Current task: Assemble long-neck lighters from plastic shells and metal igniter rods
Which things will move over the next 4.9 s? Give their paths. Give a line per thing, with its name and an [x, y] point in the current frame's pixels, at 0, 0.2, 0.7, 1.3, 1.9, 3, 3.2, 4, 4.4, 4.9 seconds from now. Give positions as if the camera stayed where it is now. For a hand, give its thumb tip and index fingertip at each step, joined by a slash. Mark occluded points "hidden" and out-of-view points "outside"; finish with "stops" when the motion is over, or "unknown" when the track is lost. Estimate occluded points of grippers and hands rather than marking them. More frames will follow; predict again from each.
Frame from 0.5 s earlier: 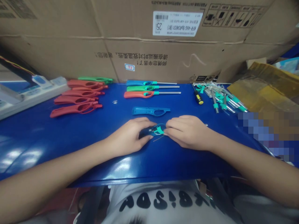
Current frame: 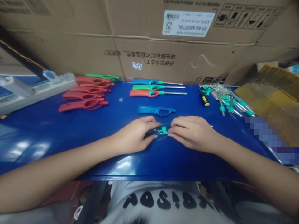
open blue lighter shell with teal trigger and metal rod: [163, 131] [163, 131] [164, 129] [163, 128] [165, 126] [166, 125] stops
black and yellow screwdriver: [205, 100] [205, 100] [205, 100] [205, 100] [205, 100] [205, 100] [205, 100] [207, 97] [198, 95] [198, 95]
left hand: [156, 135]/[164, 130] [159, 138]/[163, 132] [162, 131]/[160, 130] [156, 136]/[161, 122] [155, 130]/[162, 124] [157, 130]/[166, 128] [156, 130]/[166, 128] stops
right hand: [170, 134]/[171, 133] [169, 132]/[169, 126] [168, 133]/[166, 124] [181, 116]/[177, 113] [181, 127]/[179, 126] [179, 133]/[176, 129] [179, 133]/[175, 128] [212, 98]/[204, 93] [216, 97]/[212, 93] [212, 98]/[215, 102]

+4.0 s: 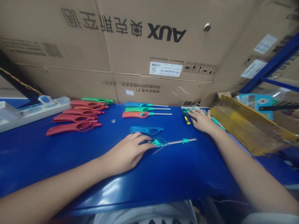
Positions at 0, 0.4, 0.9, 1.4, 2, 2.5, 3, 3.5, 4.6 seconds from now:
slim clear and silver tool: hidden [195, 114] [195, 115] [157, 148] [149, 136] [151, 143] stops
black and yellow screwdriver: [186, 119] [178, 118] stops
left hand: [145, 149]/[157, 147] [145, 149]/[157, 147] [145, 149]/[157, 147] [155, 151]/[159, 145] [153, 142]/[149, 141] [153, 148]/[151, 145] stops
right hand: [193, 118]/[186, 114] [195, 117]/[192, 114] [192, 119]/[195, 121] [156, 151]/[156, 147] [162, 148]/[160, 149] [162, 143]/[156, 142] [162, 144]/[158, 146] stops

